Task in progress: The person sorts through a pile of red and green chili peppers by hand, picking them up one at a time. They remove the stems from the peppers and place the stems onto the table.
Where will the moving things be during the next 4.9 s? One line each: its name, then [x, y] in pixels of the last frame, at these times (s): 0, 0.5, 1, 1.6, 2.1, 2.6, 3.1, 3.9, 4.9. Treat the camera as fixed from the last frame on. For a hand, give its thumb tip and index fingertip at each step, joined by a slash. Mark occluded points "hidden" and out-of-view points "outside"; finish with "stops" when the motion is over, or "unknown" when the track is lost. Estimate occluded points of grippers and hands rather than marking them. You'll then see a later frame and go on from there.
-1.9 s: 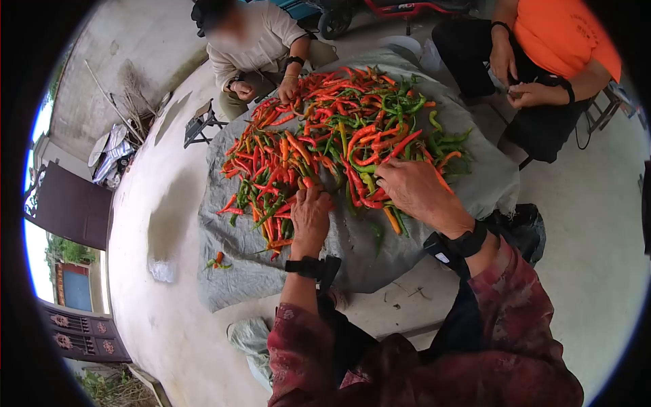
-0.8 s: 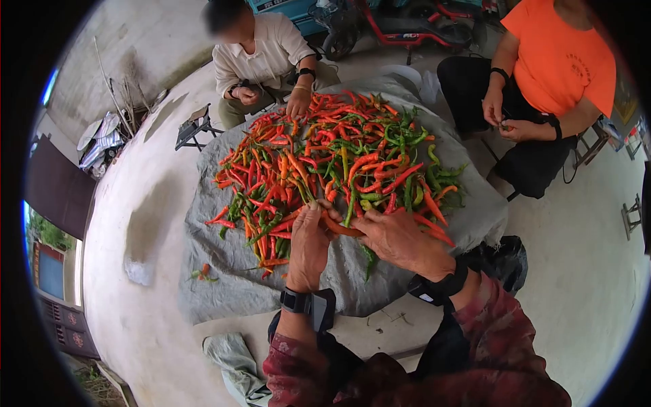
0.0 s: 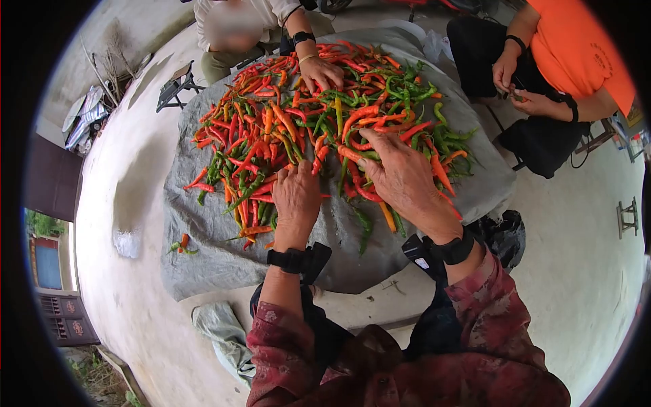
tapered red-orange chili pepper: [319, 160] [336, 161] [349, 176] [350, 174] [383, 182] [331, 225] stops
green chili pepper: hidden hidden hidden hidden [340, 194] [341, 195] [325, 179] [382, 122] hidden
left hand: [311, 174]/[307, 169] [333, 181]/[327, 165] [348, 200]/[344, 178] [342, 193]/[346, 176] [380, 202]/[380, 210] [347, 200]/[337, 185] [320, 177]/[326, 177] [274, 171]/[267, 164] [289, 174]/[286, 168]
right hand: [365, 157]/[369, 135] [360, 167]/[366, 154] [356, 164]/[366, 161] [380, 159]/[385, 152] [382, 148]/[390, 160] [360, 168]/[372, 170] [335, 200]/[337, 181] [383, 133]/[382, 125] [316, 208]/[305, 177]

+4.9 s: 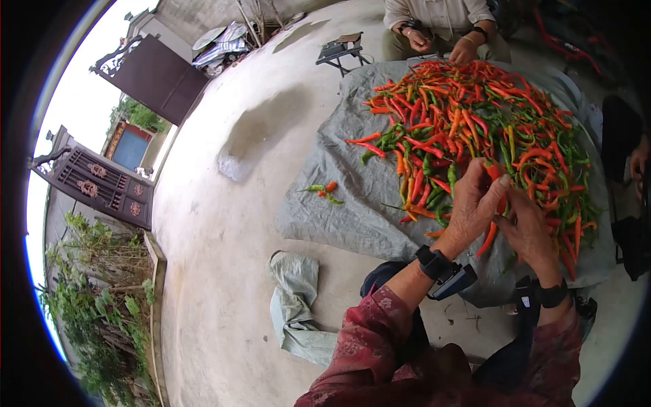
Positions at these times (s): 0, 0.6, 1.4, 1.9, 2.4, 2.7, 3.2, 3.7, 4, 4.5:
long red chili pepper: [495, 178] [479, 183] hidden hidden hidden hidden hidden hidden hidden hidden
long orange chili pepper: hidden hidden [517, 196] [545, 188] [555, 177] [555, 185] [555, 198] stops
wrinkled green chili pepper: hidden hidden [470, 183] [470, 183] [461, 171] [463, 177] [514, 206] [545, 169] [551, 178] [558, 186]
slender green chili pepper: [484, 212] [484, 212] [484, 212] [484, 212] [484, 212] [484, 212] [481, 209] [478, 205] [477, 204] [505, 192]
left hand: [503, 179]/[498, 172] [485, 168]/[480, 165] [517, 204]/[514, 207] [503, 210]/[501, 217] [462, 192]/[455, 176] [460, 187]/[457, 171] [498, 209]/[498, 204] [481, 216]/[481, 198] [481, 213]/[479, 195] [505, 205]/[497, 187]
right hand: [500, 217]/[502, 187] [493, 215]/[499, 216] [534, 202]/[539, 200] [572, 171]/[564, 176] [561, 183]/[565, 180] [554, 208]/[550, 197] [531, 210]/[533, 205] [558, 191]/[561, 185] [566, 192]/[568, 186] [512, 222]/[516, 204]

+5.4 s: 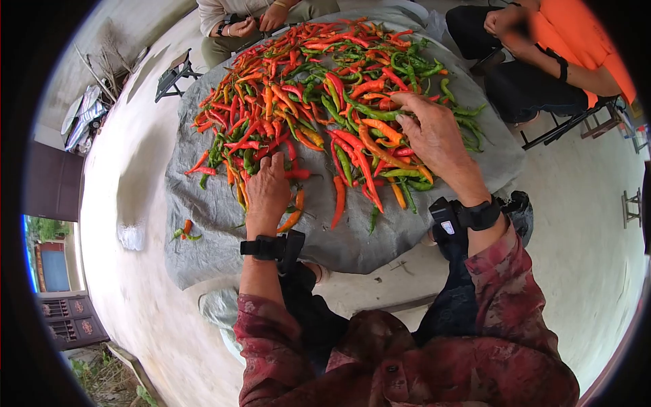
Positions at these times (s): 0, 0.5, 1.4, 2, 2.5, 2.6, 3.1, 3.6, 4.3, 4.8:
plump red chili pepper: [273, 155] [281, 145] [275, 158] [323, 171] [324, 165] [326, 164] [307, 160] [319, 165] hidden hidden
light green chili pepper: hidden hidden [335, 133] [346, 143] [360, 142] [363, 140] [366, 108] hidden hidden hidden
curved green chili pepper: hidden hidden hidden hidden hidden hidden hidden [276, 201] [276, 201] [294, 199]
left hand: [281, 178]/[281, 158] [284, 155]/[278, 144] [291, 165]/[292, 164] [344, 168]/[333, 180] [343, 161]/[332, 175] [343, 159]/[332, 173] [333, 153]/[318, 143] [334, 179]/[330, 160] [266, 185]/[261, 176] [290, 182]/[283, 177]
right hand: [400, 116]/[397, 102] [400, 114]/[398, 103] [351, 113]/[348, 116] [363, 129]/[367, 124] [389, 137]/[390, 131] [391, 135]/[394, 129] [401, 109]/[409, 104] [330, 158]/[334, 145] [420, 87]/[432, 63] [353, 141]/[344, 133]

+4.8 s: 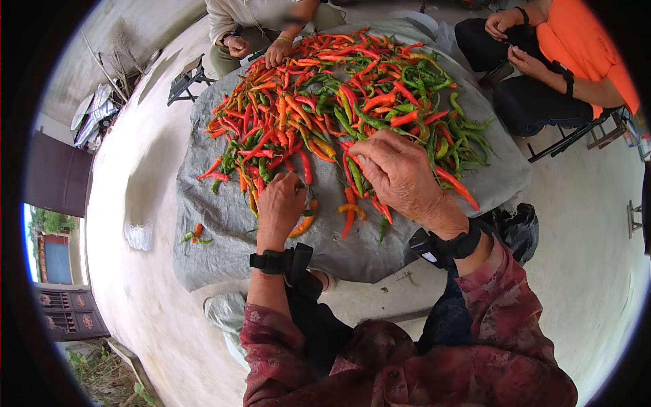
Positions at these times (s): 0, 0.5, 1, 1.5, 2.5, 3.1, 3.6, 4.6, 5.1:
curved green chili pepper: [306, 209] [325, 171] hidden hidden hidden hidden hidden hidden hidden
curved yellow-orange chili pepper: [305, 222] [305, 222] [311, 210] [314, 195] [323, 155] [372, 130] [369, 137] hidden hidden
thin orange chili pepper: hidden hidden hidden hidden hidden hidden [325, 194] [393, 88] hidden
left hand: [303, 191]/[296, 186] [304, 172]/[304, 165] [311, 214]/[300, 205] [327, 188]/[320, 182] [317, 172]/[307, 171] [286, 160]/[288, 157] [286, 143]/[306, 143] [283, 147]/[289, 145] [335, 153]/[322, 140]
right hand: [366, 155]/[358, 147] [317, 187]/[325, 179] [382, 136]/[392, 99] [378, 166]/[363, 138] [362, 159]/[369, 152] [389, 133]/[393, 127] [362, 183]/[359, 160] [404, 119]/[411, 101] [422, 121]/[427, 111]

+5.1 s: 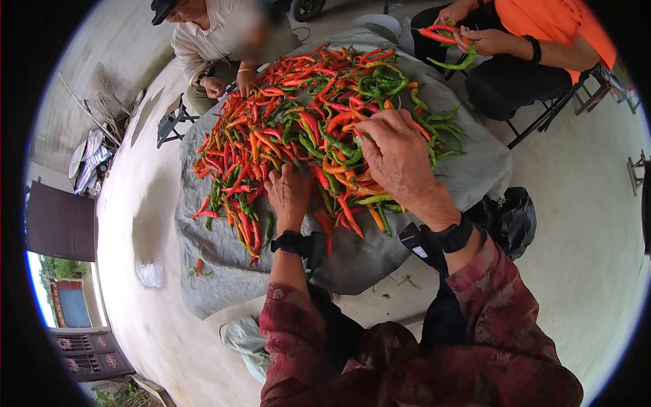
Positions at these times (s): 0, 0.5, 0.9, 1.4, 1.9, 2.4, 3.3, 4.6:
yellow chili pepper: hidden [292, 194] [267, 190] [260, 189] [234, 189] [243, 186] [271, 179] [250, 188]
bunch of green chili peppers: hidden hidden hidden hidden hidden [376, 118] [358, 145] hidden
left hand: [306, 177]/[291, 168] [294, 208]/[286, 191] [263, 210]/[268, 187] [260, 215]/[264, 189] [245, 204]/[239, 184] [254, 197]/[252, 182] [284, 191]/[280, 175] [262, 200]/[259, 184]
right hand: [363, 139]/[365, 129] [361, 152]/[369, 145] [390, 202]/[366, 156] [336, 147]/[327, 104] [319, 186]/[291, 173] [376, 128]/[363, 103] [377, 173]/[359, 153] [345, 152]/[338, 131]

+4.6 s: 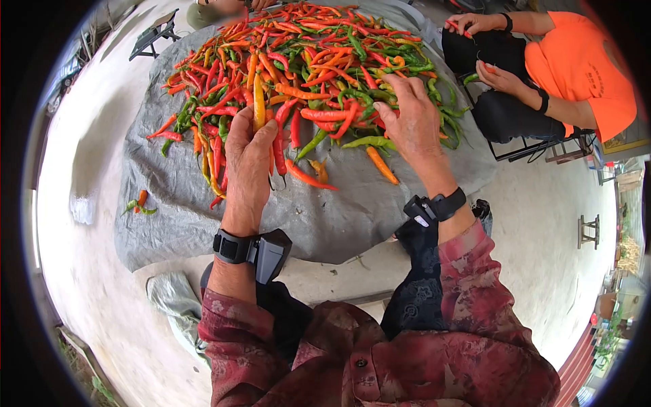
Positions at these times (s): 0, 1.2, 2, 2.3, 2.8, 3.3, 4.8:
yellow chili pepper: [258, 104] [273, 101] [320, 121] [288, 129] [302, 109] [289, 93] hidden
left hand: [271, 121]/[268, 104] [287, 110]/[289, 101] [335, 141]/[336, 131] [286, 127]/[303, 124] [304, 120]/[319, 115] [299, 113]/[294, 95] [276, 78]/[270, 61]
right hand: [382, 103]/[387, 80] [355, 128]/[360, 138] [379, 98]/[378, 107] [405, 86]/[404, 81] [313, 156]/[324, 143] [374, 103]/[370, 122] [386, 107]/[380, 116]

